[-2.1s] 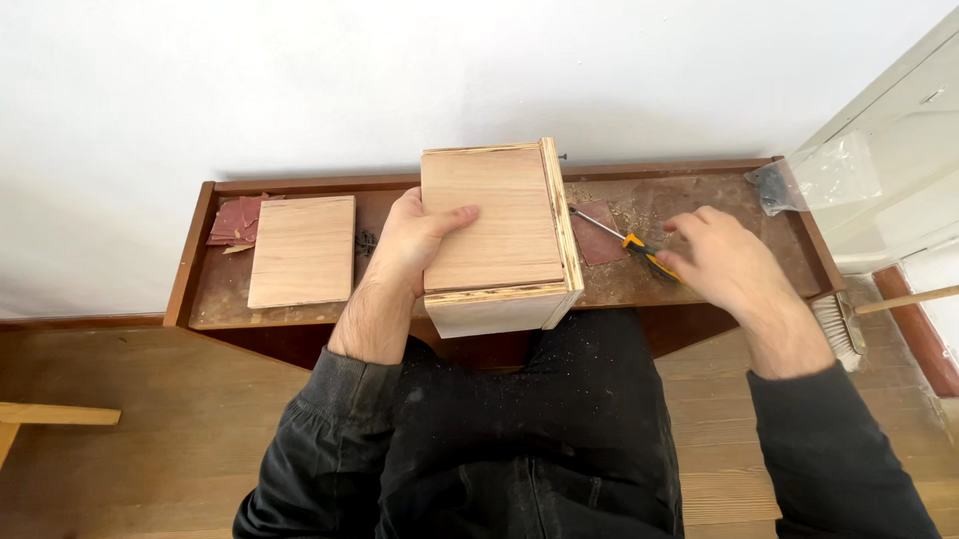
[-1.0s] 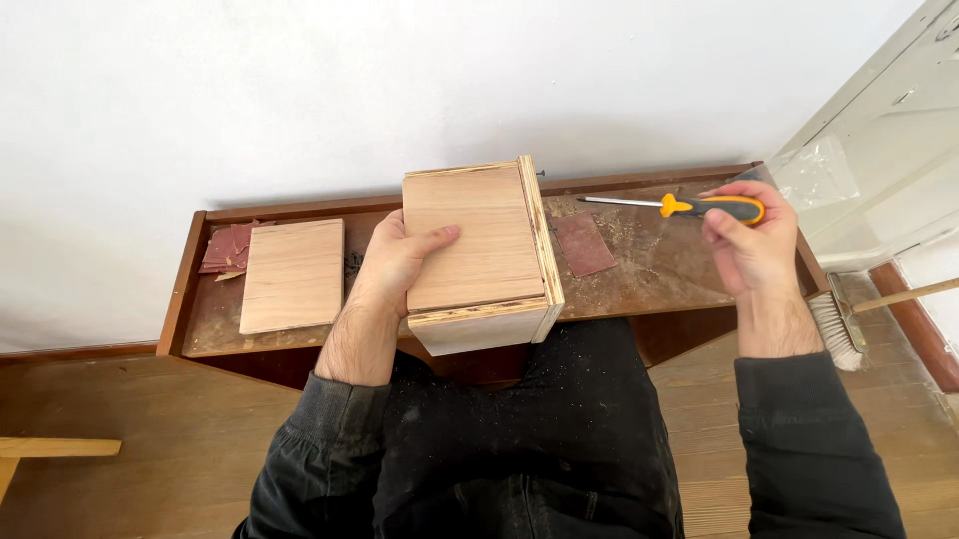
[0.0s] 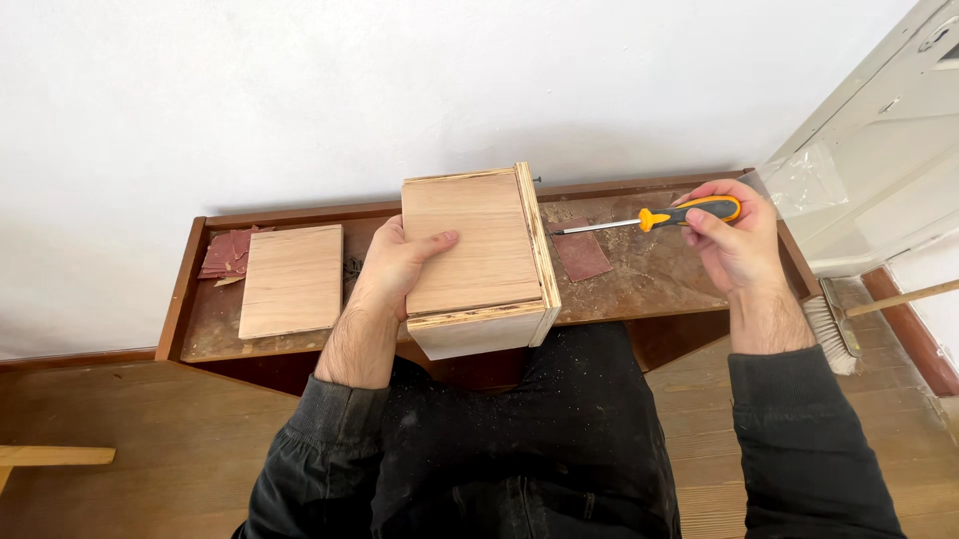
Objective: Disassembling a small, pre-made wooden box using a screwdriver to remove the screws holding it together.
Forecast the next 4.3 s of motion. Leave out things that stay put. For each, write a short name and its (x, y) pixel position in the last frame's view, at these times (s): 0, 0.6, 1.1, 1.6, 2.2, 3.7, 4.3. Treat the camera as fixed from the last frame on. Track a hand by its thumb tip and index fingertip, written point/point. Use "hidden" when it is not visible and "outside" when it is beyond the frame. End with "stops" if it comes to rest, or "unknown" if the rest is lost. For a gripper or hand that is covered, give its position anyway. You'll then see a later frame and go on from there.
small plywood box: (478, 259) (454, 260) stops
yellow and black screwdriver: (650, 219) (634, 236) (635, 237) (637, 241) (630, 248) (626, 253) (630, 245)
left hand: (464, 233)/(436, 216) (441, 235)/(427, 217) (458, 240)/(386, 169) (469, 253)/(417, 185) stops
right hand: (683, 213)/(697, 194) (684, 251)/(688, 226) (686, 256)/(695, 217) (684, 241)/(675, 222) (673, 260)/(670, 239) (677, 250)/(663, 250) (680, 260)/(684, 231)

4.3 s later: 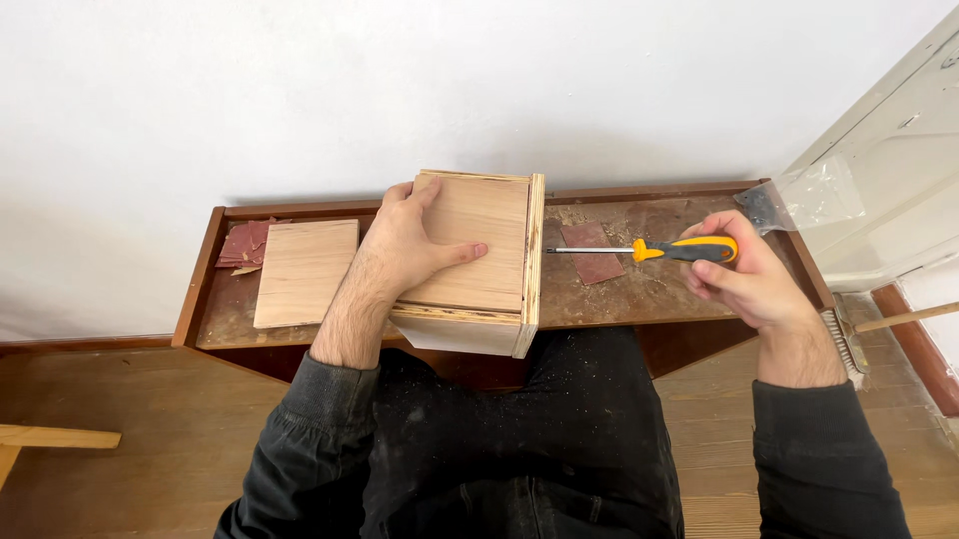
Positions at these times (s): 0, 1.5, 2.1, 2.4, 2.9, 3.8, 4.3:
right hand: (694, 267)/(699, 238) (686, 244)/(681, 283) (692, 248)/(680, 241) (679, 259)/(682, 243) (683, 273)/(694, 244) (691, 257)/(688, 261) (689, 267)/(693, 242)

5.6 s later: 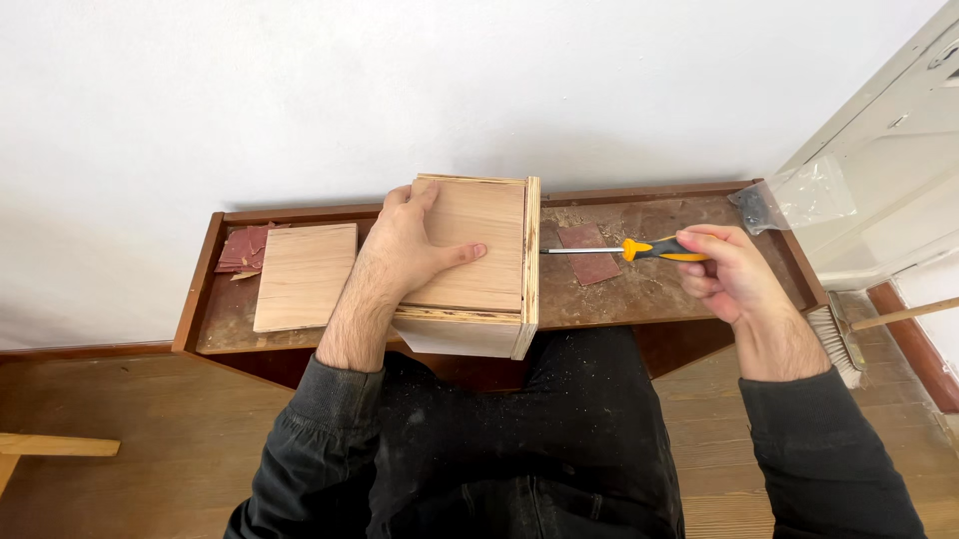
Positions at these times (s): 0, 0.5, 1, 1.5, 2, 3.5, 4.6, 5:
yellow and black screwdriver: (634, 249) (634, 250) (637, 260) (625, 292) (622, 302) (649, 252) stops
left hand: (483, 255)/(434, 184) (484, 256)/(433, 185) (482, 248)/(442, 177) (484, 235)/(448, 162) (489, 227)/(410, 221) (505, 256)/(445, 191) (506, 266)/(451, 191) (504, 266)/(451, 190)
right hand: (679, 234)/(672, 240) (677, 236)/(672, 244) (682, 254)/(677, 267) (652, 326)/(657, 296) (648, 338)/(651, 311) (672, 282)/(689, 259) (670, 274)/(688, 253) (680, 266)/(682, 253)

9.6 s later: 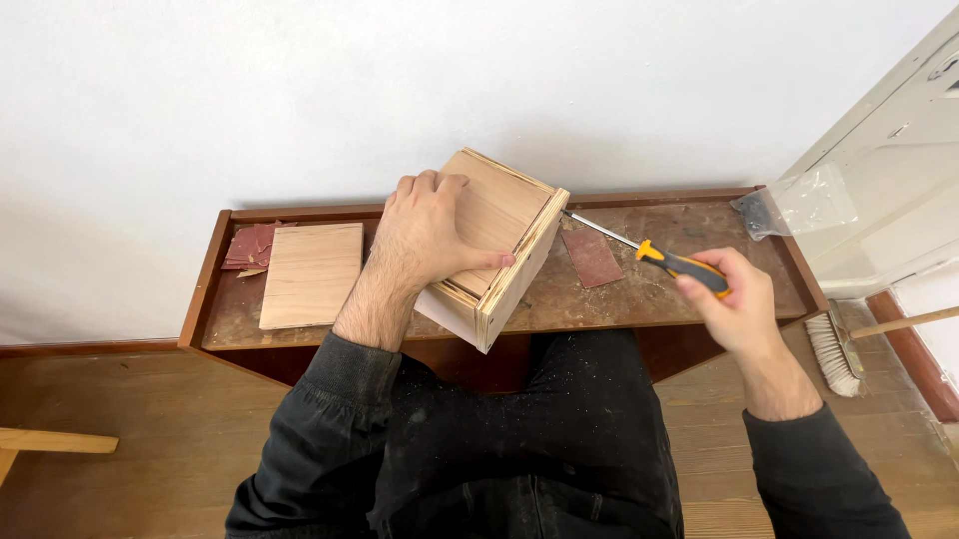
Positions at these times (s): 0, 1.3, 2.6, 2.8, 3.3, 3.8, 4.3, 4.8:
right hand: (672, 279)/(690, 255) (670, 280)/(684, 268) (675, 279)/(695, 261) (674, 281)/(691, 266) (686, 285)/(703, 258) (684, 274)/(687, 255) (683, 276)/(687, 252) (662, 286)/(681, 273)

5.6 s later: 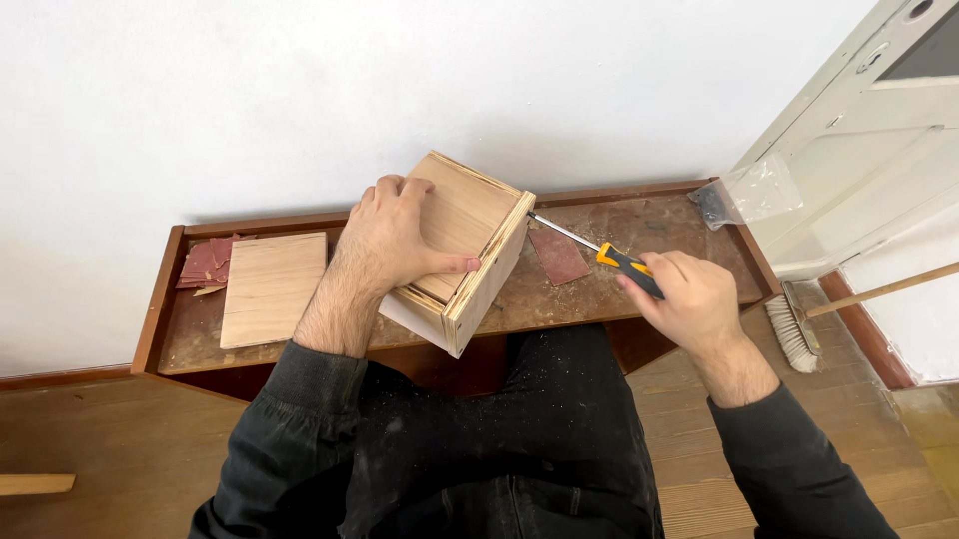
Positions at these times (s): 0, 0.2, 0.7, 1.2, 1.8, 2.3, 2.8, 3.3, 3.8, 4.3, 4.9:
right hand: (627, 272)/(643, 255) (625, 266)/(638, 257) (631, 282)/(642, 263) (635, 273)/(645, 254) (633, 261)/(643, 241) (626, 254)/(622, 273) (624, 274)/(631, 257) (628, 260)/(623, 270) (624, 264)/(632, 252) (629, 270)/(632, 251) (623, 274)/(625, 273)

